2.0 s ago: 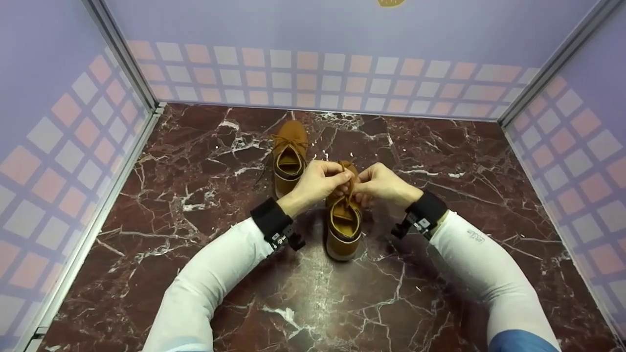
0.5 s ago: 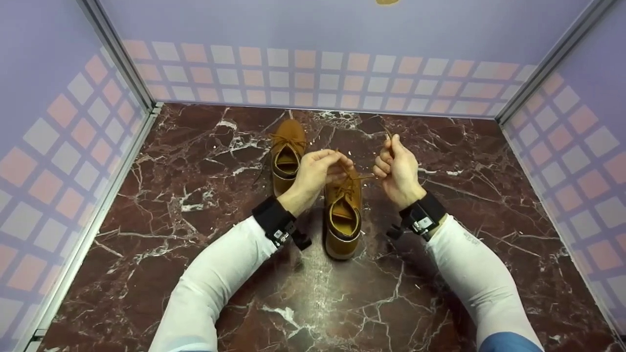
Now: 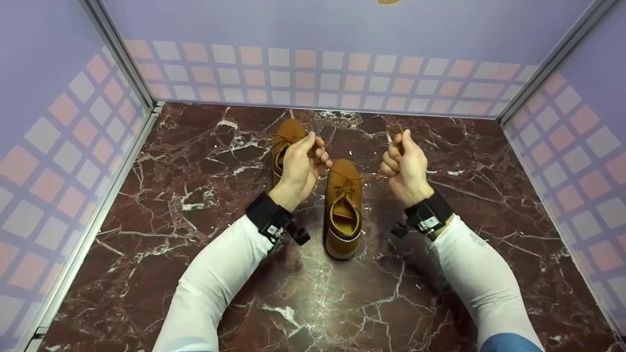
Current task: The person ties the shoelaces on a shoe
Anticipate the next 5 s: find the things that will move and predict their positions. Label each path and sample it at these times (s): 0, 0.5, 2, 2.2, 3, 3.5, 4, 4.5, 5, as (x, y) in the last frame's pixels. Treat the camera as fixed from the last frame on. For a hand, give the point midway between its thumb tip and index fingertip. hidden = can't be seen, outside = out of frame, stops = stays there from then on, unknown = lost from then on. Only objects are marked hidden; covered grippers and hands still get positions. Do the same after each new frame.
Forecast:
left hand: (314, 135) (315, 150) (291, 135) (322, 152) (332, 191) (329, 198) (339, 193) (346, 179) (350, 173)
right hand: (398, 132) (419, 135) (415, 162) (398, 166) (366, 197) (366, 199) stops

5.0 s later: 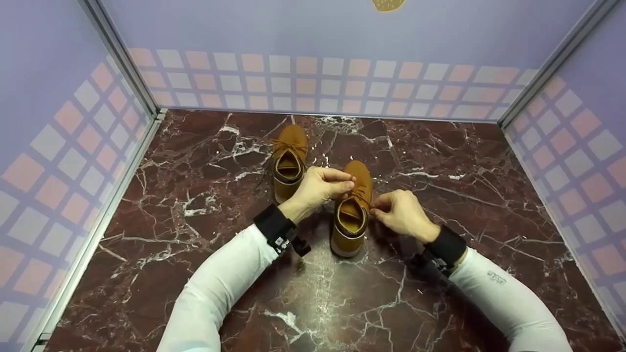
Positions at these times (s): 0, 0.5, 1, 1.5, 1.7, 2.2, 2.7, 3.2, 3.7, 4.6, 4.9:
brown shoelace: (356, 195) (357, 194) (356, 195) (359, 194) (360, 193) (364, 185) (355, 174) (343, 177) (349, 182) (352, 184) (352, 186)
right hand: (367, 207) (369, 209) (369, 209) (380, 188) (387, 178) (391, 143) (338, 115) (297, 140) (290, 145) (344, 168) (346, 173)

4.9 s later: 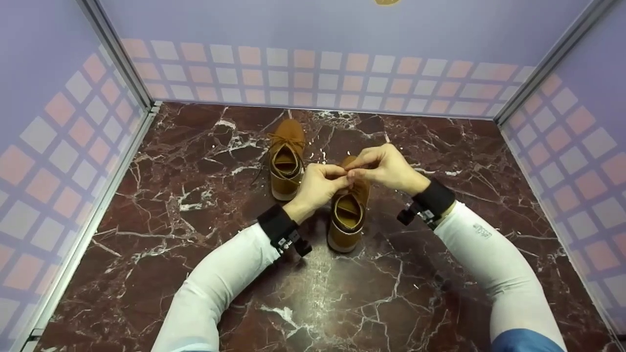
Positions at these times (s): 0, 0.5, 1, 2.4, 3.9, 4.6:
left hand: (351, 172) (351, 173) (351, 175) (301, 172) (365, 194) (349, 175)

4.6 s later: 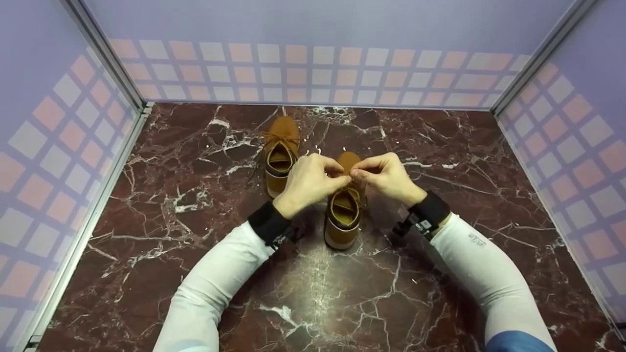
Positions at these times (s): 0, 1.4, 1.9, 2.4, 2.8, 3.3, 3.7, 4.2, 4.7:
right hand: (348, 169) (350, 187) (351, 181) (345, 179) (347, 181) (348, 178) (347, 181) (352, 171) (360, 170)

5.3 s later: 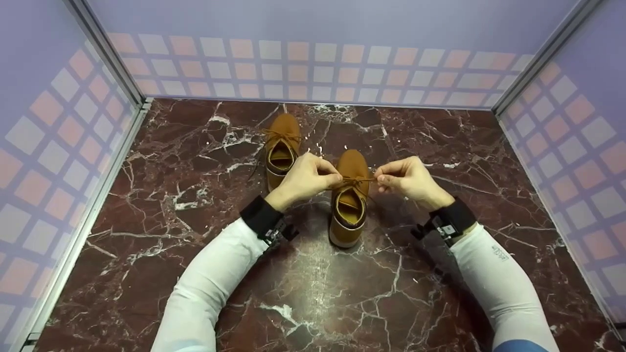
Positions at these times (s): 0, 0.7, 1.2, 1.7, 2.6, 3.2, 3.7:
tan suede shoe: (348, 199) (348, 199) (348, 199) (348, 199) (343, 189) (336, 168) (332, 160)
brown shoelace: (354, 182) (352, 187) (352, 187) (350, 186) (344, 175) (337, 153) (333, 146)
left hand: (337, 175) (327, 183) (326, 185) (326, 177) (328, 174) (316, 149) (312, 139)
right hand: (372, 175) (378, 183) (376, 184) (377, 174) (348, 179) (343, 153) (336, 144)

